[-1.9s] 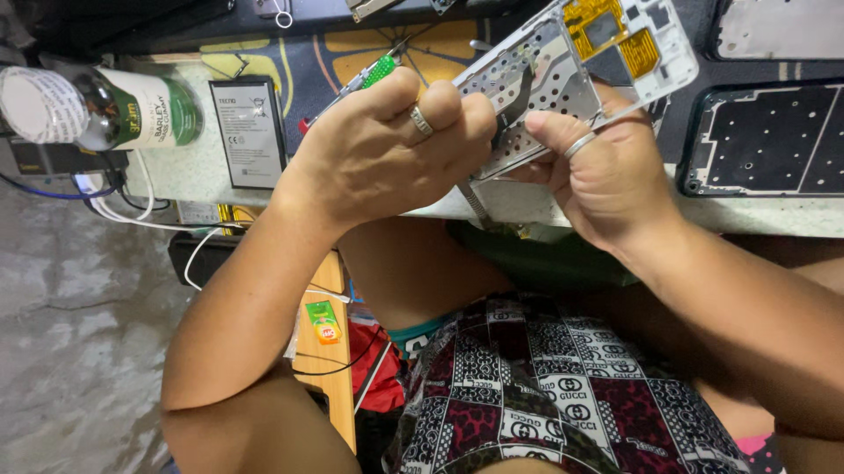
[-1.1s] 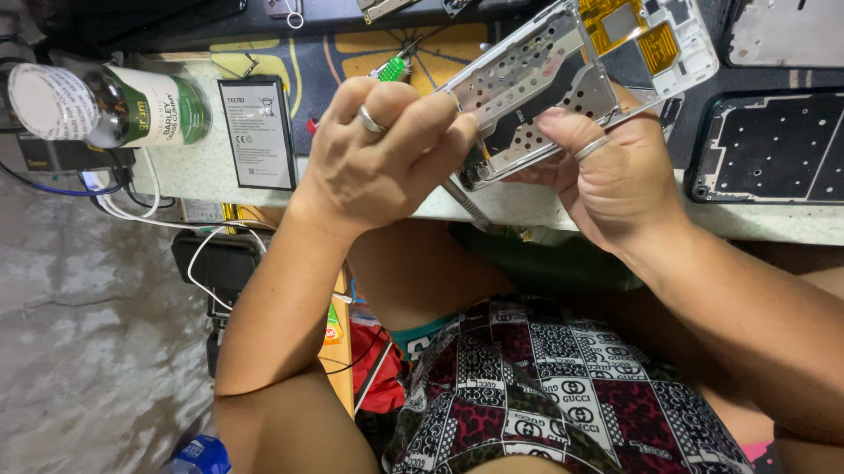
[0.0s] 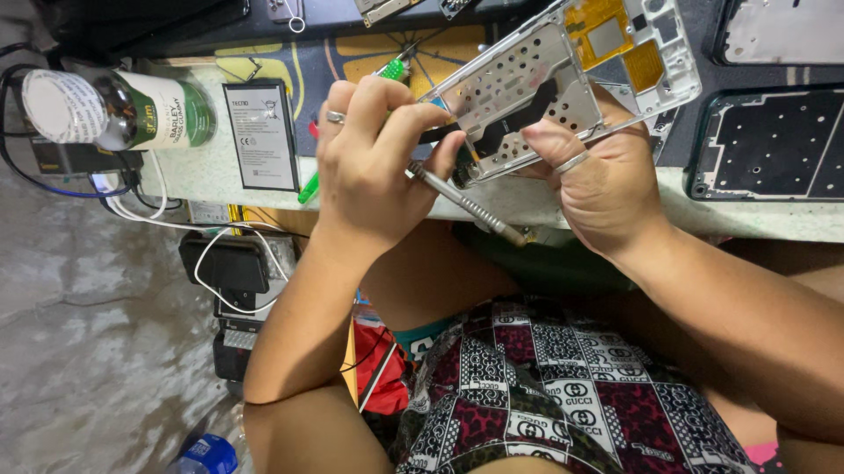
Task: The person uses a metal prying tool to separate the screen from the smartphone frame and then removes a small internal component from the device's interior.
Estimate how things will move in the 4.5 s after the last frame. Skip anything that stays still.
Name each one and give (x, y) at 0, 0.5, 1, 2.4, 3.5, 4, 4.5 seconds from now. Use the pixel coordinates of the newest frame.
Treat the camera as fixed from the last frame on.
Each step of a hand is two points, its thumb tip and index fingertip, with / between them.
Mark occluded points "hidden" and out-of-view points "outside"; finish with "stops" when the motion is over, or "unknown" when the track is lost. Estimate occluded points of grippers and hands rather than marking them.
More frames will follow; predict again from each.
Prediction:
metal prying tool: (462, 201) (464, 110) (459, 162) (477, 188) (467, 198) (465, 184) (458, 196)
left hand: (458, 133)/(441, 114) (441, 131)/(426, 128) (444, 144)/(436, 119) (449, 129)/(452, 126) (450, 127)/(451, 123) (427, 130)/(454, 113) (450, 131)/(452, 101)
right hand: (536, 128)/(524, 98) (522, 134)/(510, 122) (524, 129)/(510, 111) (527, 112)/(514, 78) (530, 112)/(512, 80) (530, 114)/(517, 77) (530, 118)/(511, 83)

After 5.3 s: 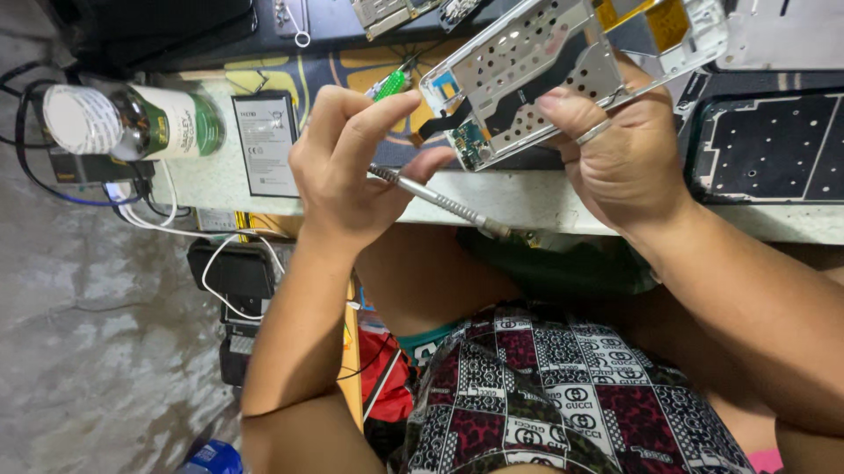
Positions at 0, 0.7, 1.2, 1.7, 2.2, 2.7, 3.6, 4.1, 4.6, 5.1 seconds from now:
silver smartphone frame: (570, 61) (563, 49) (543, 40) (543, 38) (540, 36) (549, 33) (550, 30) (551, 27) (551, 26) (557, 23)
metal prying tool: (435, 199) (464, 169) (442, 79) (439, 69) (422, 49) (454, 82) (471, 147) (468, 174) (466, 171) (473, 174)
left hand: (459, 147)/(413, 84) (446, 114)/(441, 91) (432, 92)/(427, 64) (430, 93)/(414, 56) (421, 79)/(415, 69) (415, 102)/(425, 71) (427, 101)/(433, 78) (432, 95)/(436, 85) (439, 75)/(431, 79) (445, 88)/(436, 88)
right hand: (549, 100)/(541, 61) (532, 110)/(520, 61) (517, 106)/(504, 61) (521, 98)/(504, 61) (519, 96)/(498, 57) (523, 93)/(500, 68) (529, 89)/(507, 49) stops

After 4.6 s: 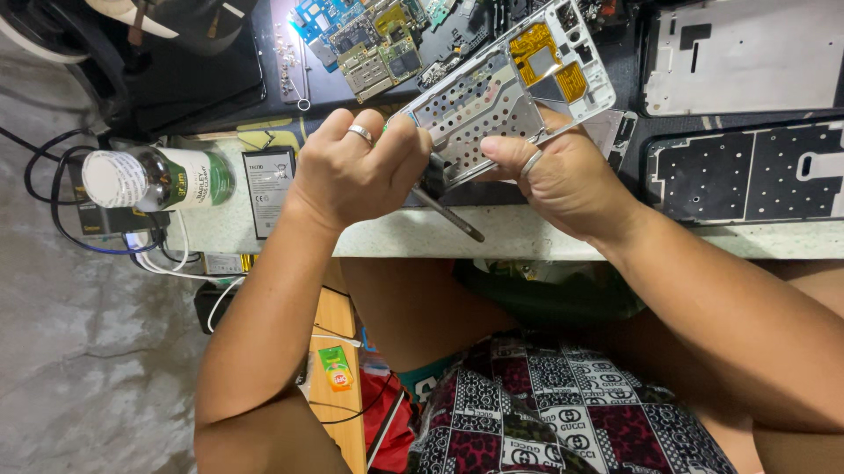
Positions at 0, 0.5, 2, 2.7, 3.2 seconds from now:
metal prying tool: (443, 212) (448, 215) (447, 207) (452, 211) (426, 234)
left hand: (416, 135)/(410, 138) (421, 145)/(413, 146) (405, 143)/(411, 148) (407, 144)/(419, 134) (391, 161)/(365, 143)
right hand: (490, 142)/(466, 114) (492, 141)/(467, 111) (488, 152)/(466, 119) (488, 152)/(462, 117) (483, 164)/(465, 133)

